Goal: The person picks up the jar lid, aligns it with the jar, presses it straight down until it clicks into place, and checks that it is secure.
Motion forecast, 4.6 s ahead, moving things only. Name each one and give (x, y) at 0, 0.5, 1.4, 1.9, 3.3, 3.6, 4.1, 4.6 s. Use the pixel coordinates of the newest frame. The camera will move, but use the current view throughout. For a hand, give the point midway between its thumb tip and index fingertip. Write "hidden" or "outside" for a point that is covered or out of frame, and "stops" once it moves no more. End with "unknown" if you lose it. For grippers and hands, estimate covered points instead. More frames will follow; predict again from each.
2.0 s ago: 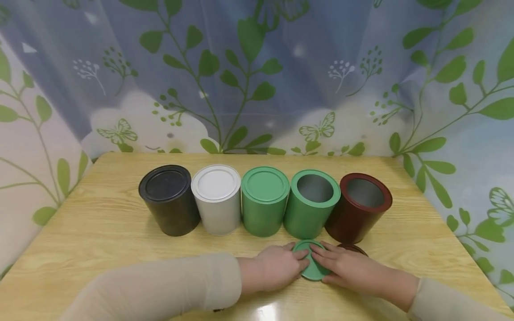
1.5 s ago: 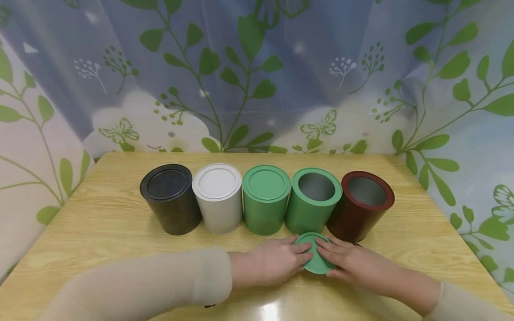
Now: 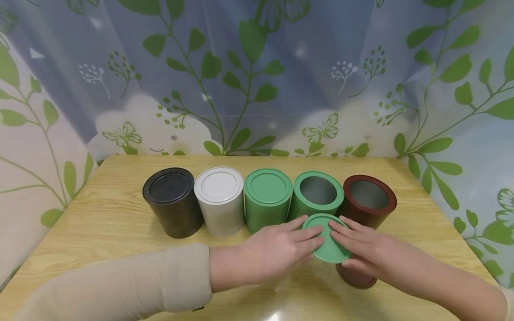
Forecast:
green jar lid: (327, 237) (324, 221) (317, 196) (316, 191) stops
left hand: (315, 242) (312, 227) (311, 204) (312, 197) (330, 220) (334, 254) (336, 268) (341, 272)
right hand: (331, 245) (328, 230) (324, 203) (323, 196) (330, 216) (344, 252) (354, 263) (353, 266)

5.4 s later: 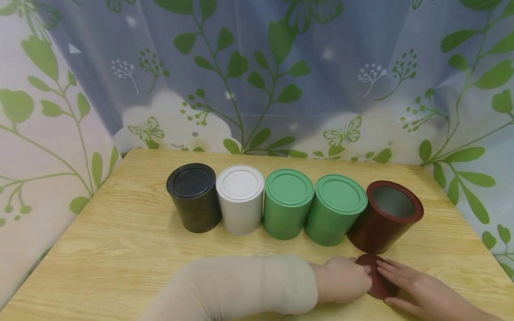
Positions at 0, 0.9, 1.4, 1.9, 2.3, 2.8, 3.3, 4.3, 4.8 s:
dark red jar lid: (377, 276) (378, 270) (387, 262) (400, 243) (401, 223) (395, 212) (393, 201) stops
left hand: (354, 283) (359, 274) (367, 261) (376, 244) (382, 230) (377, 218) (382, 211) stops
right hand: (374, 278) (374, 275) (383, 270) (394, 251) (395, 229) (392, 217) (394, 210) (389, 209) (388, 211)

